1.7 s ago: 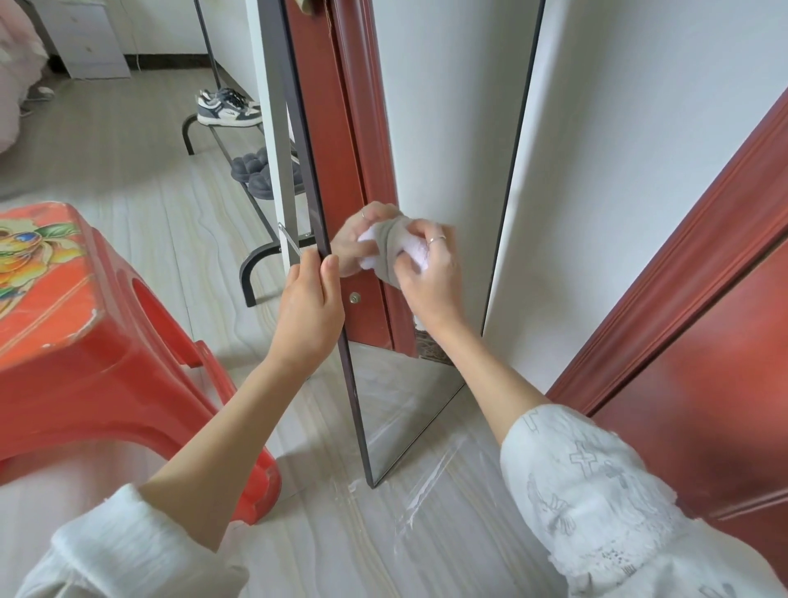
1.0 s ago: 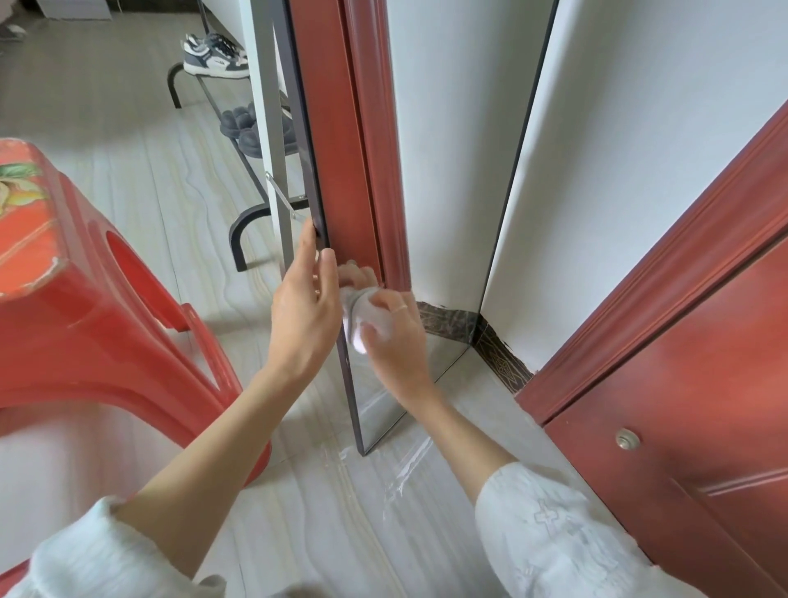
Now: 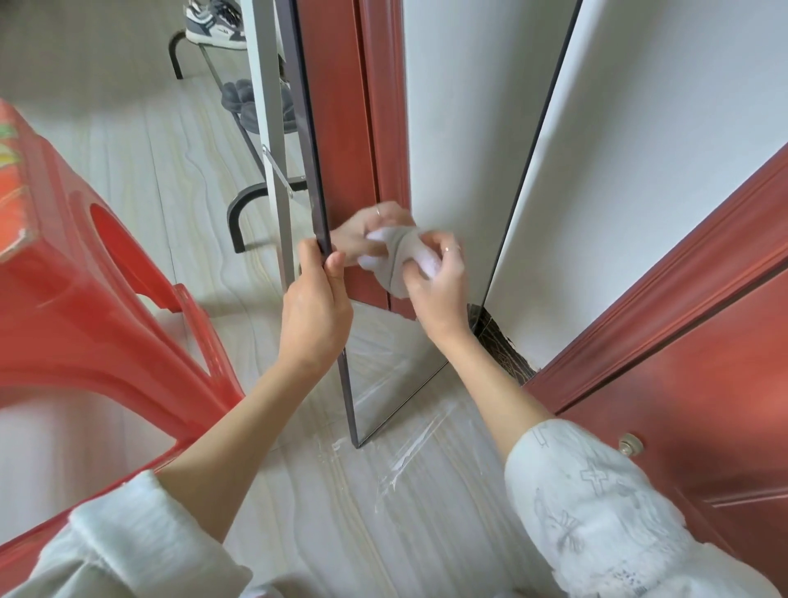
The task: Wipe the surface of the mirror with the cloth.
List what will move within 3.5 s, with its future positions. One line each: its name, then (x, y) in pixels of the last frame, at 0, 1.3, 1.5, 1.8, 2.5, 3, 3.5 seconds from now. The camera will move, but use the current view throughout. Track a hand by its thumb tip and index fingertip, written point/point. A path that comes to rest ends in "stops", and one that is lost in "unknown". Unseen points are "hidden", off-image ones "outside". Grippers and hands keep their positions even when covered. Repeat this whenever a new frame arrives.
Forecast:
white cloth: (414, 256) (425, 124) (437, 175) (434, 277) (406, 288) (397, 254) (417, 269)
right hand: (410, 261)/(417, 244) (428, 91)/(444, 86) (446, 144)/(457, 142) (446, 252)/(456, 254) (418, 267)/(430, 263) (398, 233)/(418, 225) (431, 246)/(441, 243)

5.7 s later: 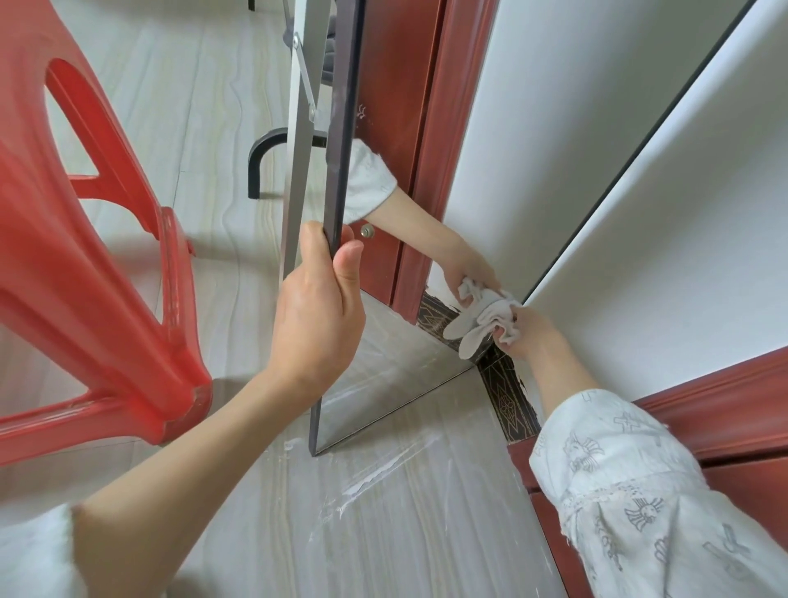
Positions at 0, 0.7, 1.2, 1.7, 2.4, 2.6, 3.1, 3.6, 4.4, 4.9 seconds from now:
white cloth: (489, 323) (545, 241) (628, 17) (404, 177) (429, 251) (624, 61) (375, 341) (469, 240) (496, 288) (469, 341)
left hand: (357, 242)/(348, 261) (356, 238)/(345, 268) (338, 162)/(352, 176) (271, 106)/(343, 160) (284, 114)/(352, 175) (288, 117)/(357, 170) (315, 144)/(329, 231) (340, 205)/(346, 213) (335, 227)/(346, 269) (333, 303)/(350, 316)
right hand: (507, 309)/(503, 308) (574, 230)/(589, 210) (642, 56)/outside (408, 217)/(392, 199) (440, 281)/(435, 263) (606, 94)/(633, 62) (410, 357)/(383, 346) (456, 265)/(458, 240) (515, 278)/(517, 268) (489, 328)/(489, 324)

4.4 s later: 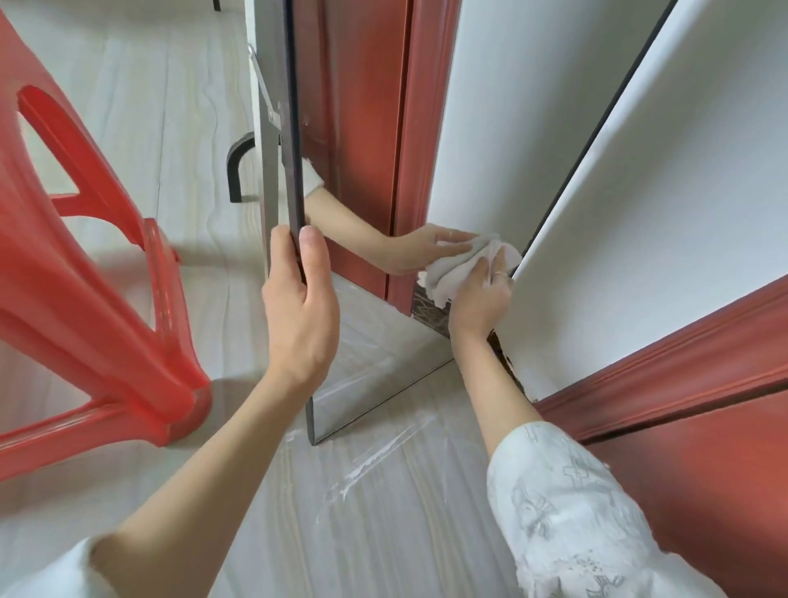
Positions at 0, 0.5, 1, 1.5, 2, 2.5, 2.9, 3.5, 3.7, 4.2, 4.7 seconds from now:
white cloth: (470, 270) (453, 323) (444, 335) (495, 273) (484, 309) (497, 276) (466, 330) (484, 299) (460, 311) (433, 359) (402, 352)
left hand: (304, 226)/(317, 264) (312, 296)/(328, 307) (309, 298)/(325, 319) (308, 301)/(318, 312) (316, 305)/(319, 309) (313, 328)/(327, 326) (313, 336)/(317, 332) (310, 328)/(317, 334) (317, 334)/(318, 333) (316, 331)/(319, 330) (313, 327)/(315, 323)
right hand: (486, 259)/(490, 250) (470, 309)/(471, 305) (462, 324)/(460, 325) (511, 256)/(511, 247) (504, 289)/(502, 289) (518, 260)/(518, 260) (478, 318)/(480, 316) (499, 291)/(502, 290) (479, 306)/(481, 304) (452, 348)/(450, 346) (422, 347)/(423, 344)

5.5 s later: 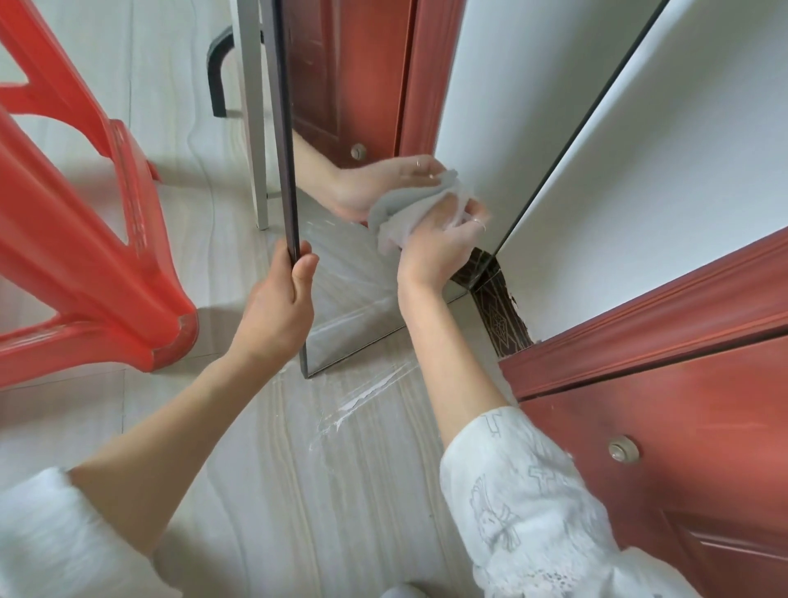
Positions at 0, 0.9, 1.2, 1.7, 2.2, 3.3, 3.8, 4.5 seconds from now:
white cloth: (416, 219) (413, 230) (349, 340) (353, 267) (326, 350) (330, 367) (388, 347) (425, 304)
left hand: (308, 248)/(307, 247) (309, 252)/(313, 259) (310, 255)/(314, 263) (288, 226)/(336, 231) (305, 262)/(306, 293) (303, 261)/(316, 289) (301, 260)/(318, 278) (299, 260)/(314, 278)
right hand: (448, 199)/(453, 201) (450, 209)/(450, 212) (379, 322)/(378, 326) (378, 251)/(394, 241) (344, 341)/(354, 327) (342, 362)/(341, 357) (390, 351)/(400, 346) (427, 303)/(432, 299)

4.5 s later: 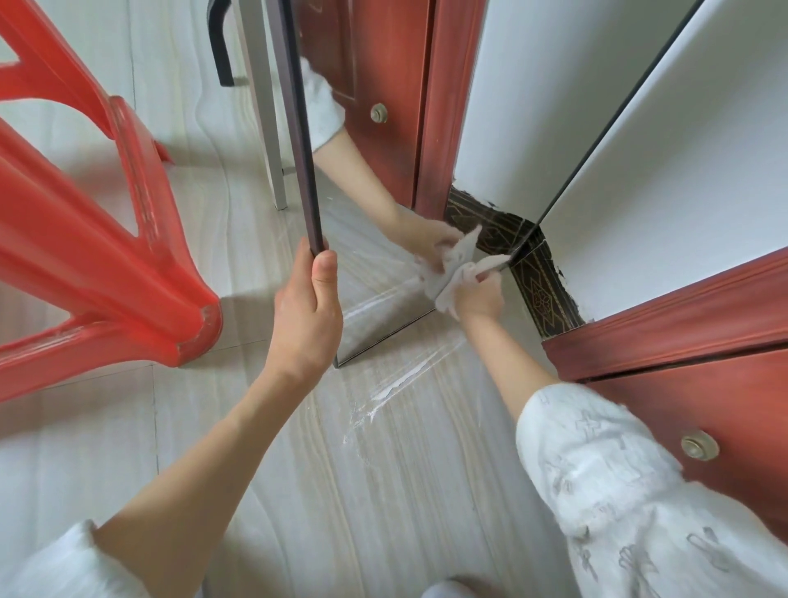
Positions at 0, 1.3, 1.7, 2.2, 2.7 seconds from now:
white cloth: (463, 282) (481, 245) (423, 321) (500, 240) (481, 294)
left hand: (322, 244)/(340, 264) (324, 263)/(337, 275) (322, 265)/(335, 278) (332, 268)/(339, 278) (334, 268)/(339, 276)
right hand: (465, 281)/(470, 276) (504, 230)/(507, 225) (439, 305)/(437, 302) (534, 223)/(536, 213) (506, 273)/(501, 274)

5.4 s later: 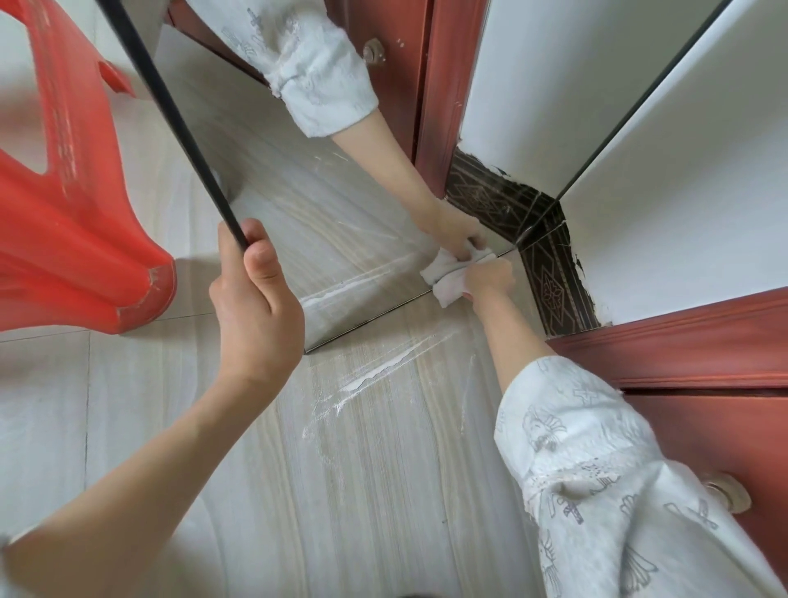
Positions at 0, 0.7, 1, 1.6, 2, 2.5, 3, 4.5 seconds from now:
white cloth: (457, 281) (333, 350) (317, 361) (338, 338) (405, 299) (446, 255) (495, 204) (523, 182)
left hand: (262, 242)/(284, 256) (254, 234)/(279, 244) (260, 231)/(279, 228) (257, 231)/(276, 228) (263, 232)/(279, 239) (262, 230)/(281, 232) (263, 230)/(281, 234) (260, 228)/(275, 242)
right hand: (471, 267)/(479, 269) (360, 331)/(352, 337) (332, 351)/(327, 346) (341, 318)/(345, 315) (420, 290)/(416, 288) unknown

